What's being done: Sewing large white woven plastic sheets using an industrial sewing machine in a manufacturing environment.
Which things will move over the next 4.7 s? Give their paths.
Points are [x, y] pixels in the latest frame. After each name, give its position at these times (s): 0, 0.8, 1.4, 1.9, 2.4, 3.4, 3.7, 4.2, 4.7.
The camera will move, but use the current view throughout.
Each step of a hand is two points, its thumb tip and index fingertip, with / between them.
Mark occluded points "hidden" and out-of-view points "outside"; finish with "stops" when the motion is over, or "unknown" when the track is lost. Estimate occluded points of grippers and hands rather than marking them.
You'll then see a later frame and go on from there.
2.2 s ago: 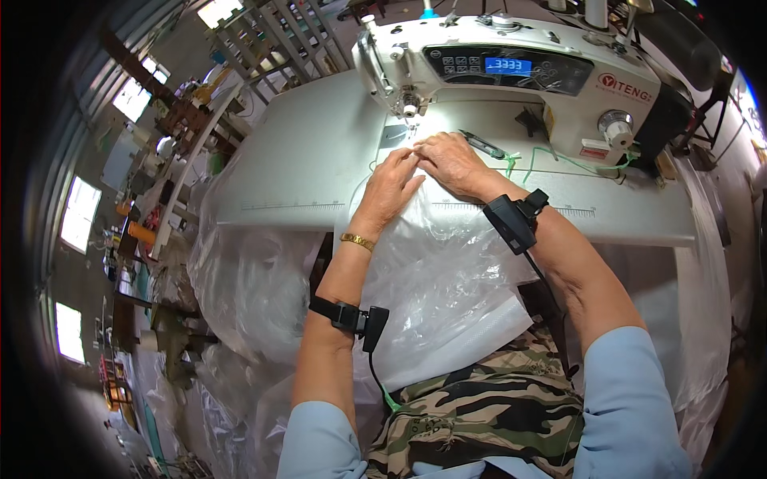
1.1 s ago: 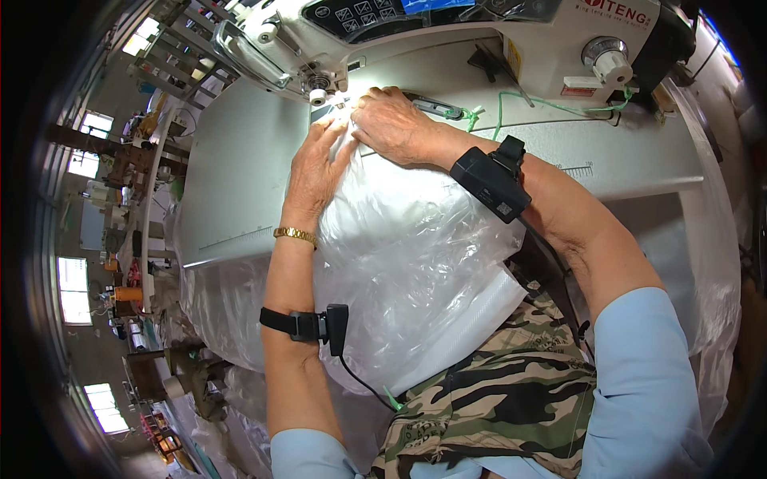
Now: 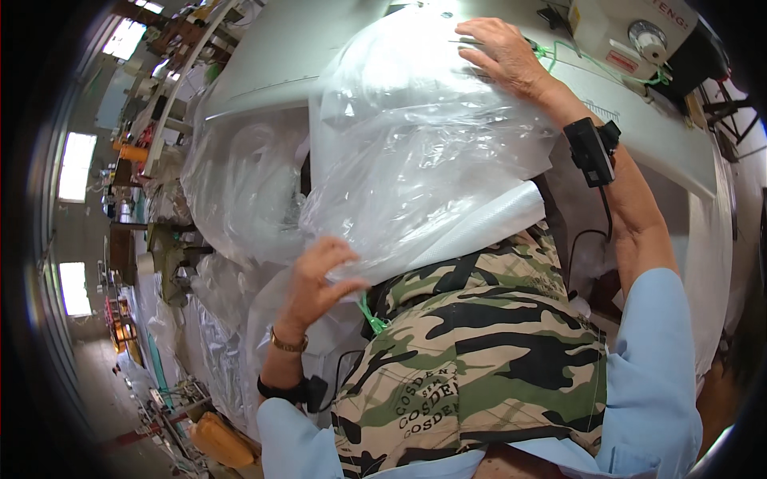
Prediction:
white woven plastic sheet: [437, 162] [430, 164] [422, 173] [424, 177] [400, 172] stops
clear plastic liner: [401, 162] [392, 164] [303, 183] [312, 221] [317, 227] [337, 223] [348, 200] [348, 223] [359, 184]
left hand: [360, 271]/[353, 252] [333, 268]/[332, 264] [238, 363]/[233, 355] [235, 396]/[231, 392] [231, 282]/[232, 266] [259, 324]/[254, 318] [323, 238]/[315, 234] [245, 385]/[238, 371] [337, 173]/[349, 178]
right hand: [460, 52]/[457, 28] [451, 72]/[448, 44] [449, 84]/[444, 43] [445, 73]/[441, 37] [366, 172]/[383, 163] [401, 197]/[399, 200] [404, 194]/[404, 200] stops

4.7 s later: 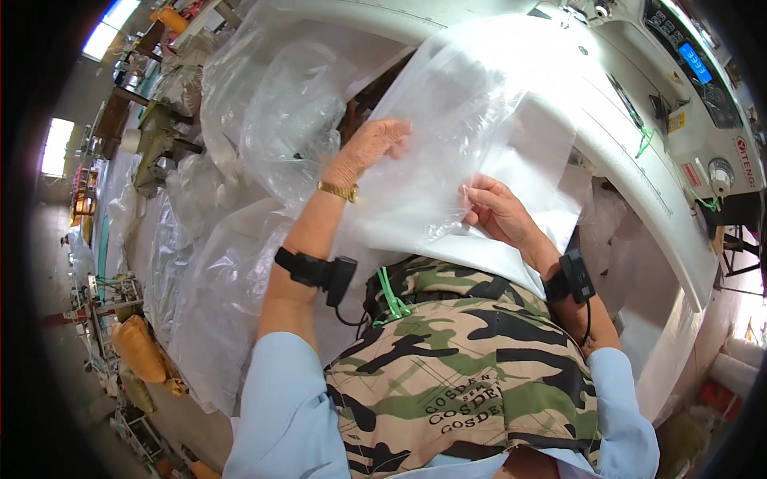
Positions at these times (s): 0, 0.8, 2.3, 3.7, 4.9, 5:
white woven plastic sheet: [527, 162] [508, 171] [493, 130] [420, 136] [521, 66] [519, 62]
clear plastic liner: [425, 150] [445, 142] [424, 110] [364, 154] [426, 76] [425, 67]
left hand: [406, 127]/[410, 137] [426, 152]/[424, 163] [398, 110]/[402, 101] [430, 247]/[454, 206] [494, 124]/[498, 120] [501, 104]/[504, 102]
right hand: [472, 188]/[464, 192] [544, 176]/[563, 173] [426, 145]/[455, 108] [541, 59]/[537, 54] [519, 83]/[539, 50] [519, 81]/[538, 48]

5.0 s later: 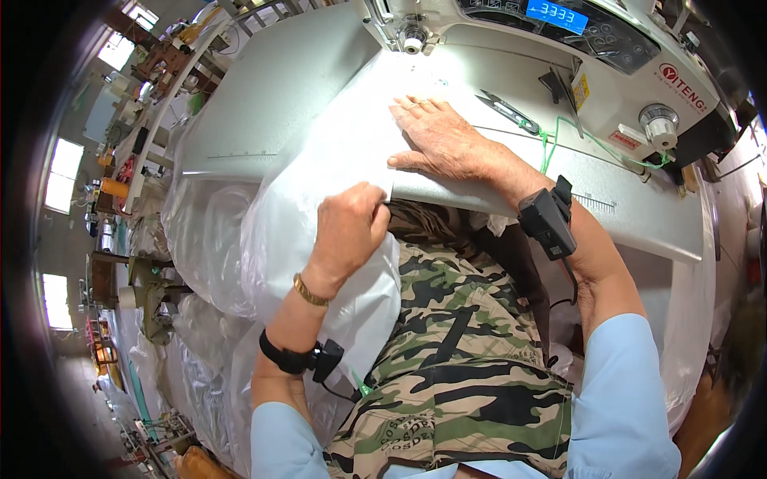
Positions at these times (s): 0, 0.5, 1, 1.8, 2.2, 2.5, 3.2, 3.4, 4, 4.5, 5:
white woven plastic sheet: [342, 192] [372, 207] [374, 215] [383, 247] [371, 265] [373, 252] [361, 246] [360, 251] [322, 232] [322, 253] [336, 225]
clear plastic liner: [300, 204] [310, 192] [311, 235] [293, 280] [310, 292] [314, 279] [313, 274] [309, 264] [274, 271] [282, 273] [292, 231]
left hand: [377, 205]/[380, 199] [396, 123]/[390, 105] [361, 300]/[323, 266] [330, 321]/[325, 322] [401, 345]/[399, 317] [396, 337]/[381, 308] [393, 329]/[389, 332] [346, 317]/[346, 322] [357, 331]/[358, 331] [378, 332]/[378, 317] [372, 322]/[382, 302]
right hand: [388, 165]/[397, 107] [405, 125]/[398, 104] [439, 183]/[440, 148] [441, 319]/[428, 302] [412, 350]/[408, 345] [414, 347]/[420, 340] [387, 364]/[391, 358] [393, 341]/[393, 333] [330, 318]/[319, 306] [403, 145]/[394, 139] [395, 132]/[398, 118]

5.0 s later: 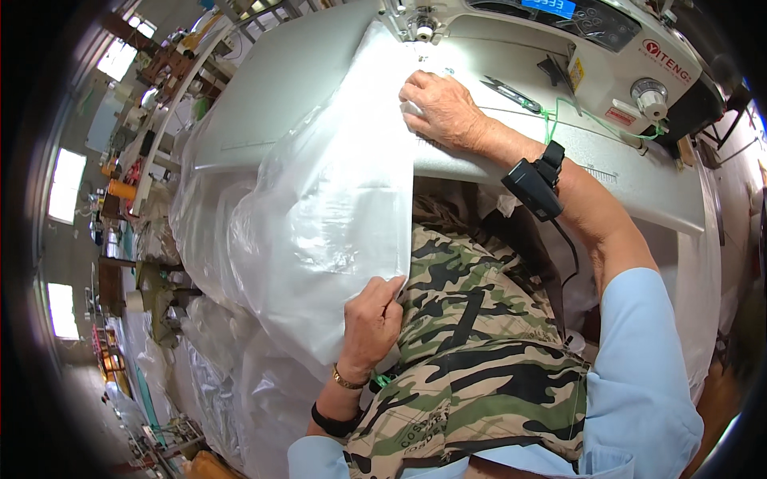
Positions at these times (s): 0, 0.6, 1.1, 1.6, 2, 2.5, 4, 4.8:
white woven plastic sheet: [354, 204] [364, 158] [354, 164] [386, 174] [405, 207] [412, 200] [409, 208] [396, 218]
clear plastic liner: [312, 210] [314, 175] [304, 165] [322, 158] [329, 206] [328, 202] [327, 208] [323, 233]
left hand: [391, 299]/[400, 278] [398, 214]/[398, 223] [399, 128]/[397, 137] [406, 187]/[399, 154] [372, 309]/[371, 297] [341, 283]/[329, 289] [330, 284]/[330, 281] [417, 296]/[420, 291]
right hand: [407, 117]/[409, 105] [406, 128]/[415, 92] [418, 129]/[412, 97] [421, 117]/[412, 86] [437, 211]/[420, 207] [455, 241]/[459, 225] [351, 321]/[333, 297] [425, 317]/[435, 319]

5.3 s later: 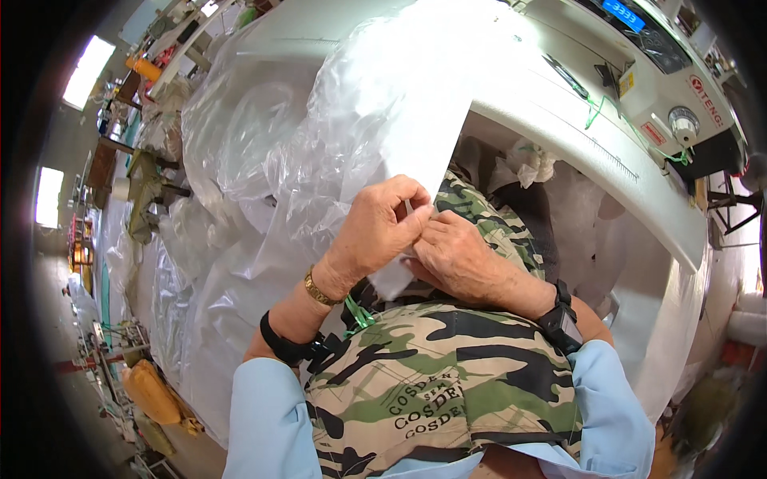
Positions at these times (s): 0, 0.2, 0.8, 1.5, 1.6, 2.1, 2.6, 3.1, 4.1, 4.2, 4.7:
white woven plastic sheet: [425, 126] [418, 113] [417, 103] [446, 72] [448, 64] [446, 35] [451, 40] [452, 58] [441, 83] [441, 84] [460, 91]
clear plastic liner: [354, 138] [353, 128] [358, 112] [398, 66] [403, 60] [393, 47] [397, 65] [314, 51] [333, 59] [335, 59] [366, 81]
left hand: [426, 207]/[421, 207] [404, 200]/[410, 185] [425, 212]/[433, 193] [432, 159]/[441, 151] [434, 140]/[442, 134] [463, 59]/[460, 59] [461, 230]/[470, 219] [267, 117]/[260, 100] [371, 102]/[360, 97] [376, 112]/[367, 110] [438, 189]/[448, 183]
right hand: [411, 263]/[419, 251] [427, 170]/[430, 164] [469, 112]/[478, 114] [462, 76]/[476, 47] [462, 77]/[475, 46] [481, 57]/[474, 37] [507, 47]/[503, 39] [471, 136]/[480, 151] [466, 152]/[473, 134] [467, 152]/[473, 134] [486, 148]/[493, 135]

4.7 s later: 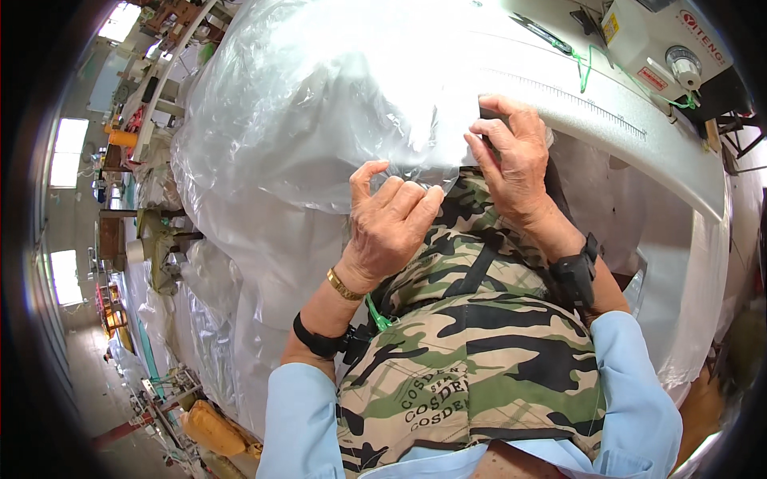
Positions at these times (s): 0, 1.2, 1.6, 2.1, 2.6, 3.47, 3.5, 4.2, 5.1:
white woven plastic sheet: [425, 84] [428, 67] [433, 71] [426, 81] [431, 71] [418, 79] [419, 80] [418, 85] [409, 63]
clear plastic liner: [318, 108] [305, 78] [317, 80] [313, 94] [316, 77] [300, 88] [302, 88] [304, 96] [305, 53]
left hand: [428, 198]/[437, 191] [412, 131]/[408, 126] [436, 147]/[440, 138] [451, 173]/[464, 159] [448, 182]/[454, 158] [446, 156]/[459, 141] [443, 151]/[456, 138] [460, 159]/[471, 165] [431, 170]/[436, 172]
right hand: [470, 139]/[475, 123] [449, 124]/[445, 112] [467, 124]/[485, 115] [470, 157]/[460, 165] [465, 141]/[459, 167] [468, 171]/[479, 174] [471, 174]/[480, 175] [460, 131]/[462, 158] [445, 55]/[455, 36]

